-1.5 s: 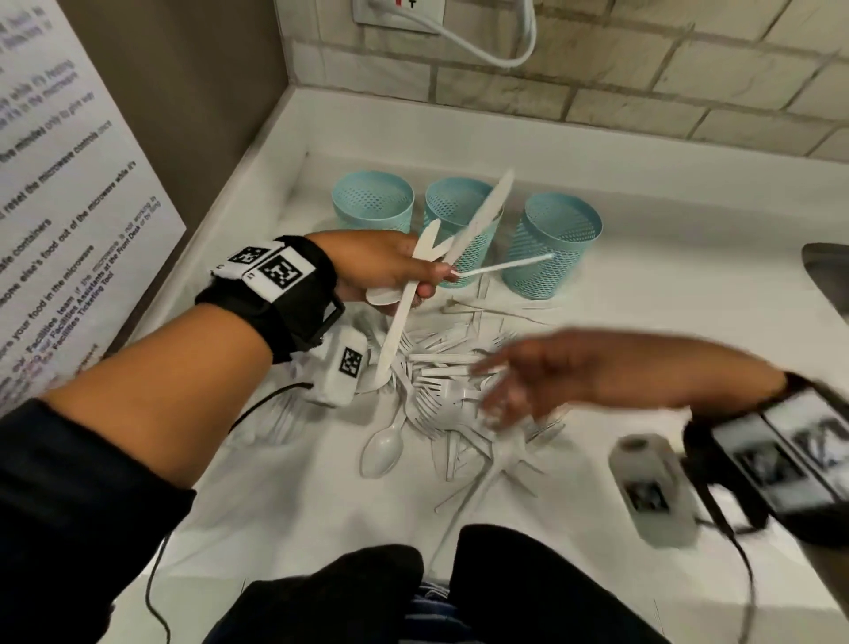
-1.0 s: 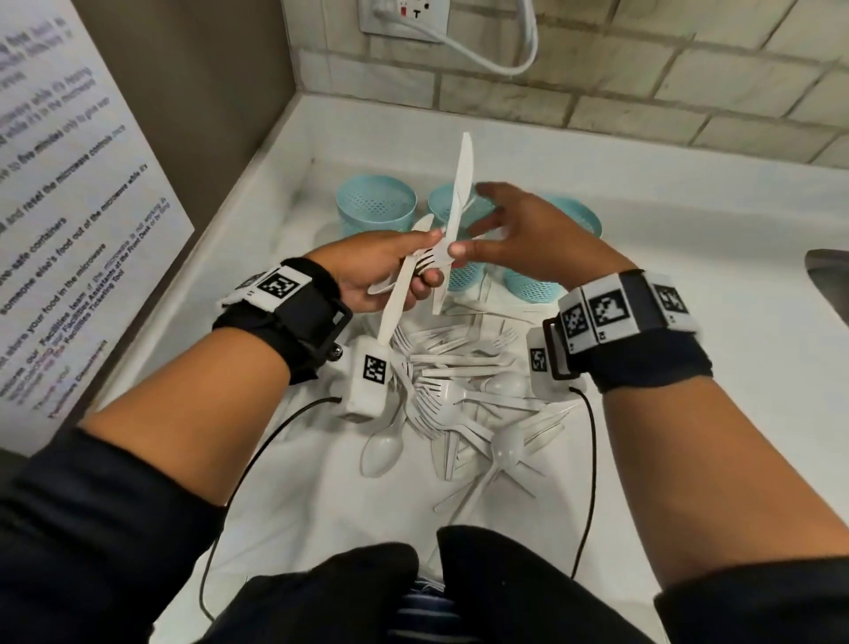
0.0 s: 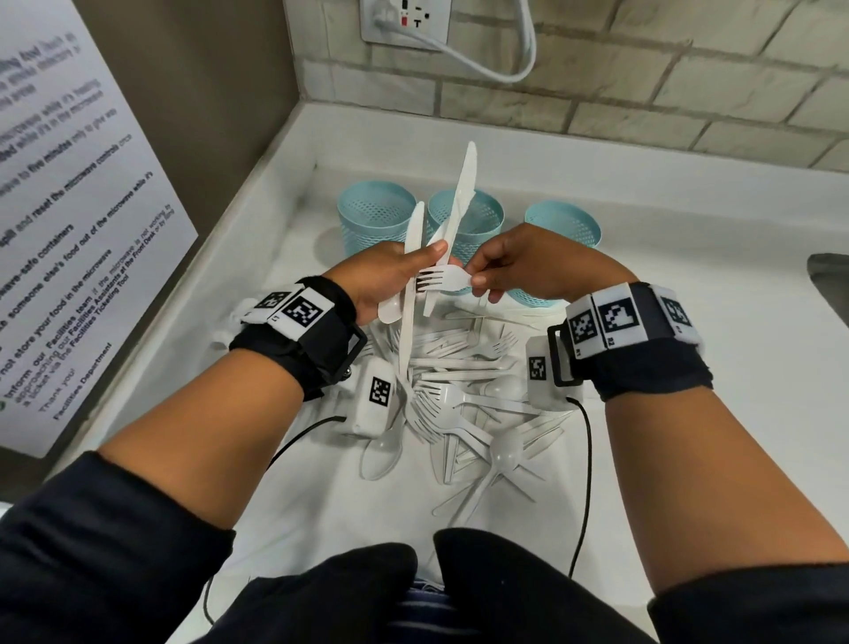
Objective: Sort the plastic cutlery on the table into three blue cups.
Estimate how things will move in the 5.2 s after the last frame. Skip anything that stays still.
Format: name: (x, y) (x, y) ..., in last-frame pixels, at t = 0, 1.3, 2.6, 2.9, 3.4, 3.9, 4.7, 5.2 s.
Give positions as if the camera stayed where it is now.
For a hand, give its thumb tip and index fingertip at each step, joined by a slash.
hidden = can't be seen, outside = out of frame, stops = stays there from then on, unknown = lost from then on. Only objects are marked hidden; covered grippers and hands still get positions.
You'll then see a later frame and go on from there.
white plastic fork: (448, 279) (462, 205) stops
white plastic knife: (454, 223) (429, 212) (387, 178) (381, 180) (371, 186) stops
white plastic knife: (409, 285) (394, 258) (344, 253) (357, 249) (359, 260) (348, 242) (385, 240) (368, 143)
white plastic spoon: (422, 259) (401, 217) (329, 212) (346, 204) (387, 183) (379, 230) (433, 168) (507, 126)
left hand: (444, 241)/(461, 265) (427, 222)/(436, 218) (309, 178)/(369, 203) (309, 164)/(387, 205) (345, 168)/(385, 197) (327, 149)/(362, 178) (388, 191)/(398, 180) (369, 117)/(379, 110)
right hand: (471, 282)/(466, 285) (453, 123)/(451, 130) (370, 192)/(381, 183) (378, 110)/(392, 127) (411, 147)/(421, 134) (401, 229)/(394, 234) (461, 192)/(448, 189) (511, 153)/(501, 143)

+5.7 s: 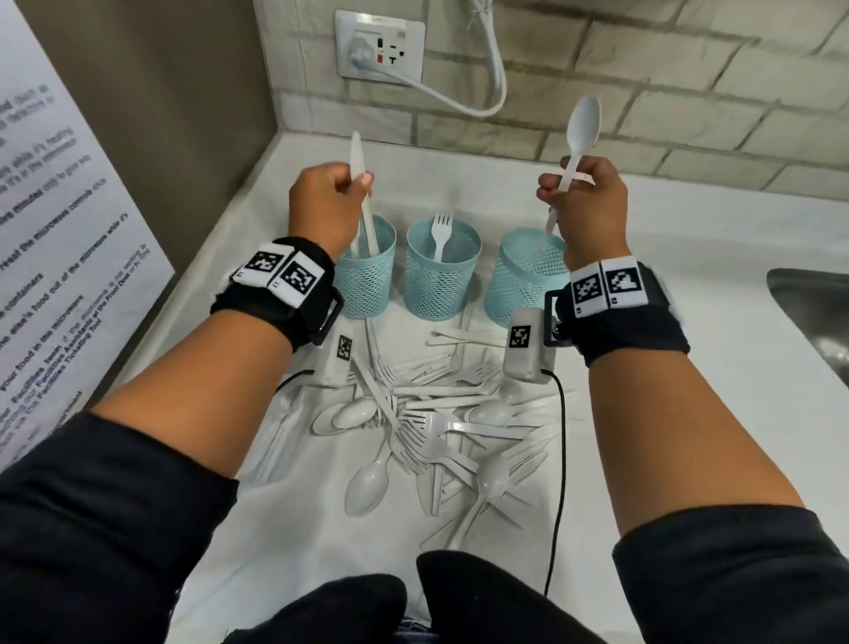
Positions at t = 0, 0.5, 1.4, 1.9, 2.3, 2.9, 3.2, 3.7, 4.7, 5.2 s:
white plastic knife: (363, 194) (364, 229) stops
white plastic spoon: (572, 159) (567, 222) (561, 258) stops
white plastic knife: hidden hidden hidden hidden (432, 314) (386, 340) (399, 322) (402, 312) (427, 307) (437, 286)
white plastic fork: hidden hidden hidden hidden hidden hidden (399, 351) (418, 351) (414, 342) (409, 307)
white plastic spoon: hidden hidden hidden hidden hidden hidden hidden hidden (367, 339) (397, 275)
left hand: (367, 172)/(369, 193) (357, 210)/(348, 210) (384, 355)/(357, 329) (354, 381)/(365, 327) (368, 405)/(378, 336) (381, 381)/(375, 335) (384, 382)/(364, 308) (360, 405)/(372, 375) (384, 347)/(381, 345) (409, 241)/(398, 245)
right hand: (546, 197)/(561, 168) (541, 230)/(551, 222) (468, 354)/(466, 337) (468, 355)/(462, 336) (446, 323)/(446, 328) (385, 374)/(393, 362) (393, 342)/(399, 335) (391, 332)/(396, 335) (399, 300)/(392, 300) (405, 271)/(385, 264)

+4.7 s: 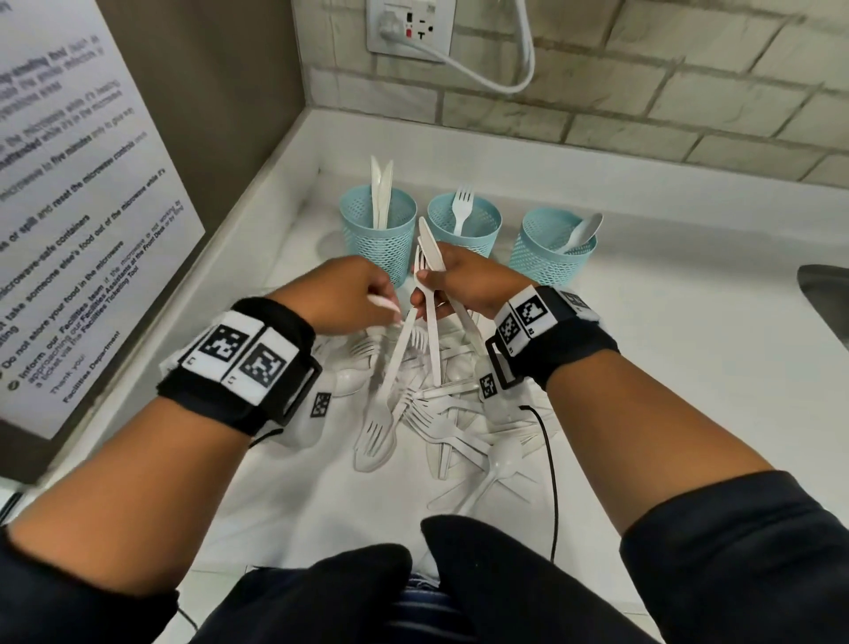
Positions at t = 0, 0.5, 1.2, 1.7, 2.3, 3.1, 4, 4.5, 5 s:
white plastic knife: (444, 279) (455, 257) (464, 254) (464, 256) (469, 251) (498, 272) (454, 198) (454, 138) (419, 170)
white plastic knife: hidden hidden (455, 257) (444, 265) (434, 282) (439, 271) (467, 202) (471, 146) (410, 189)
white plastic fork: (430, 312) (428, 276) (431, 269) (426, 275) (415, 281) (358, 227) (379, 258) (355, 247) (351, 247)
white plastic spoon: (385, 304) (417, 243) (430, 243) (416, 252) (412, 259) (348, 208) (364, 250) (344, 242) (343, 236)
left hand: (401, 313)/(398, 311) (430, 209)/(419, 213) (453, 259)/(468, 272) (449, 279)/(461, 277) (447, 285)/(457, 284) (388, 226)/(393, 213) (375, 231)/(405, 237) (360, 225)/(384, 230) (353, 223)/(373, 223)
right hand: (417, 270)/(411, 269) (424, 240)/(405, 233) (434, 219)/(424, 210) (441, 244)/(430, 232) (450, 213)/(443, 224) (462, 275)/(440, 287) (458, 171)/(454, 160) (428, 150)/(426, 151) (390, 171)/(389, 177)

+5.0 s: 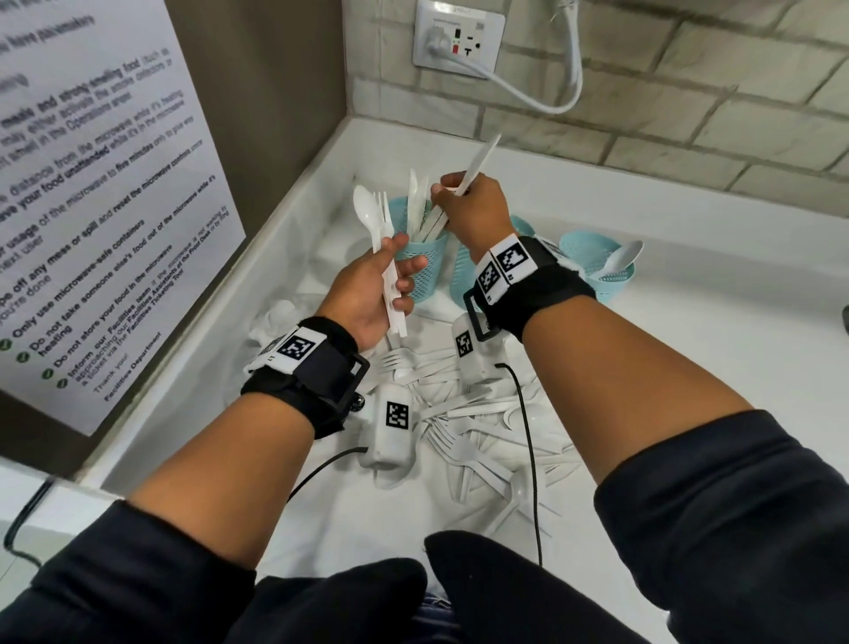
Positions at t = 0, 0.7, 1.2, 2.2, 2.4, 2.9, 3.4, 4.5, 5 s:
white plastic knife: (460, 189) hidden hidden (446, 222) stops
white plastic knife: (448, 206) (414, 218) (387, 227) stops
white plastic fork: (393, 266) (414, 260) (446, 258) (523, 224) stops
white plastic spoon: (379, 250) (402, 252) (440, 251) (463, 258) (496, 261) (626, 208) (595, 249) (630, 281) (630, 281)
left hand: (390, 237)/(410, 239) (412, 239)/(444, 242) (442, 223)/(482, 246) (462, 252)/(485, 250) (476, 262)/(496, 268) (474, 297)/(483, 301) (435, 381)/(426, 341) (498, 542)/(518, 434) (472, 467)/(468, 395)
right hand: (430, 187)/(428, 193) (447, 166)/(446, 165) (456, 208)/(457, 219) (512, 186)/(514, 224) (464, 239)/(488, 272) (594, 202)/(584, 218) (596, 241)/(615, 236) (510, 351)/(490, 339) (504, 356)/(484, 349)

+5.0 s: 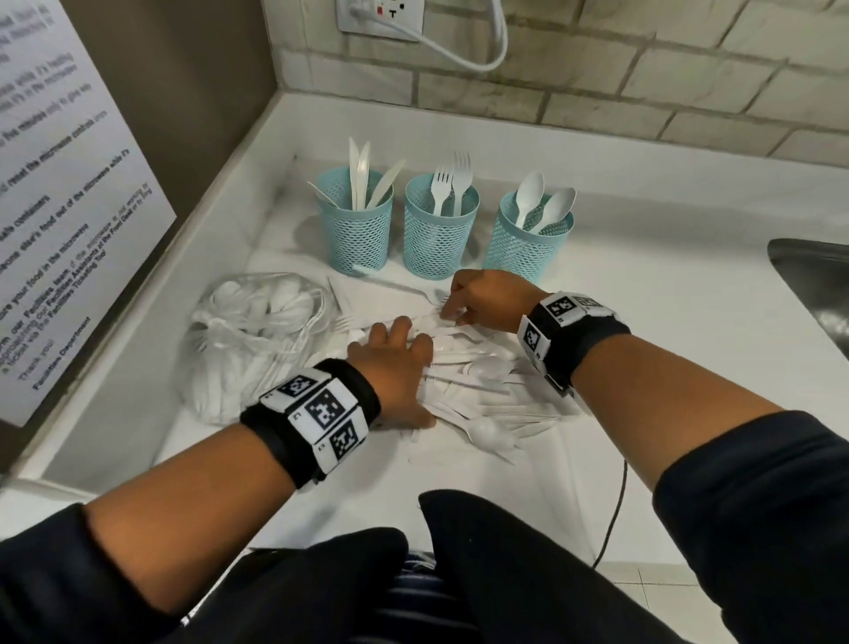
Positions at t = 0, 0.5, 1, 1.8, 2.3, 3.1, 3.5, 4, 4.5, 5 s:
white plastic spoon: hidden hidden (435, 332) (418, 296) (426, 319) (421, 315) (416, 307) (412, 300) (399, 298) (393, 299)
white plastic fork: hidden hidden (437, 373) (420, 358) (424, 385) (425, 388) (418, 381) (409, 378) (416, 375) (430, 353)
white plastic knife: hidden hidden hidden (436, 217) (480, 353) (463, 366) (450, 363) (455, 341) (422, 267) (415, 269)
white plastic spoon: hidden hidden hidden hidden (492, 372) (472, 349) (476, 343) (483, 320) (462, 259) (442, 276)
left hand: (435, 421)/(427, 355) (419, 366)/(419, 338) (403, 335)/(396, 332) (390, 306)/(385, 316) (412, 327)/(395, 340) (413, 323)/(409, 331) (405, 319)/(403, 329) (394, 313)/(390, 320) (382, 311)/(382, 325) (380, 307)/(377, 324)
right hand: (459, 316)/(440, 312) (461, 321)/(463, 321) (442, 309)/(455, 313) (442, 234)/(442, 234) (531, 405)/(545, 380) (484, 395)/(490, 368) (486, 384)/(496, 369) (500, 331)/(515, 350) (450, 276)/(466, 302) (439, 312)/(454, 313)

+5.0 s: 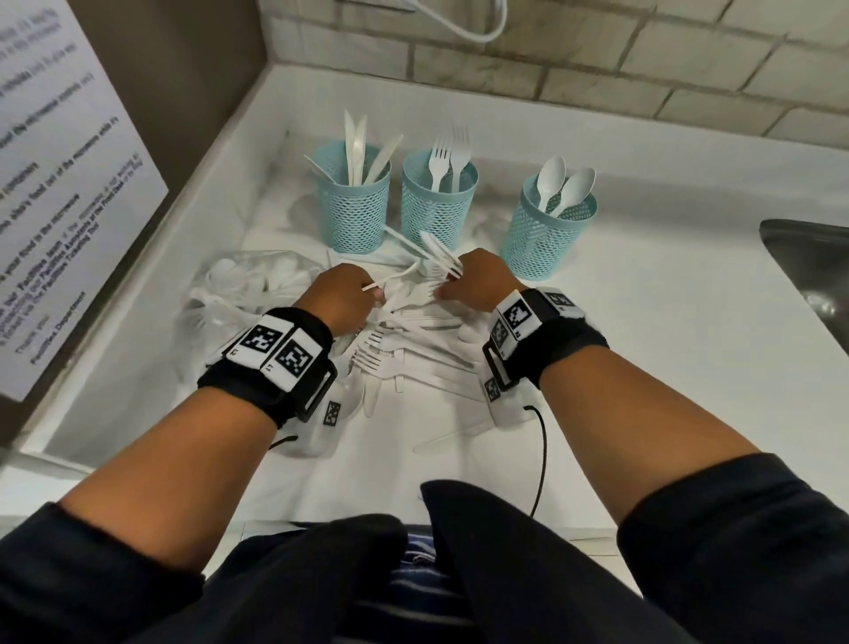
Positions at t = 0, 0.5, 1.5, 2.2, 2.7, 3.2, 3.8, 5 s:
white plastic spoon: (391, 276) (399, 252) (407, 204) (403, 224) (428, 230) (412, 230) (393, 223) (409, 237)
white plastic fork: (430, 331) (446, 307) (437, 315) (418, 339) (426, 330) (442, 305) (453, 296) (469, 207)
white plastic fork: hidden (420, 281) (382, 224) (373, 241) (383, 240) (373, 227) (350, 213) (380, 248)
white plastic knife: (414, 247) (428, 159) (449, 191) (419, 225) (415, 221) (393, 203) (375, 182) (400, 241)
white plastic spoon: (440, 254) (457, 183) (465, 218) (443, 238) (440, 239) (427, 213) (405, 196) (414, 258)
left hand: (379, 285)/(376, 302) (417, 248)/(403, 277) (422, 232)/(425, 240) (435, 273)/(433, 257) (429, 267)/(431, 252) (424, 248)/(420, 245) (401, 225)/(403, 233) (414, 267)/(430, 262)
right hand: (437, 290)/(453, 291) (435, 208)/(447, 218) (436, 205)/(404, 222) (416, 227)/(374, 255) (429, 222)/(422, 234) (397, 264)/(426, 298) (434, 298)/(433, 299) (431, 210)/(416, 183)

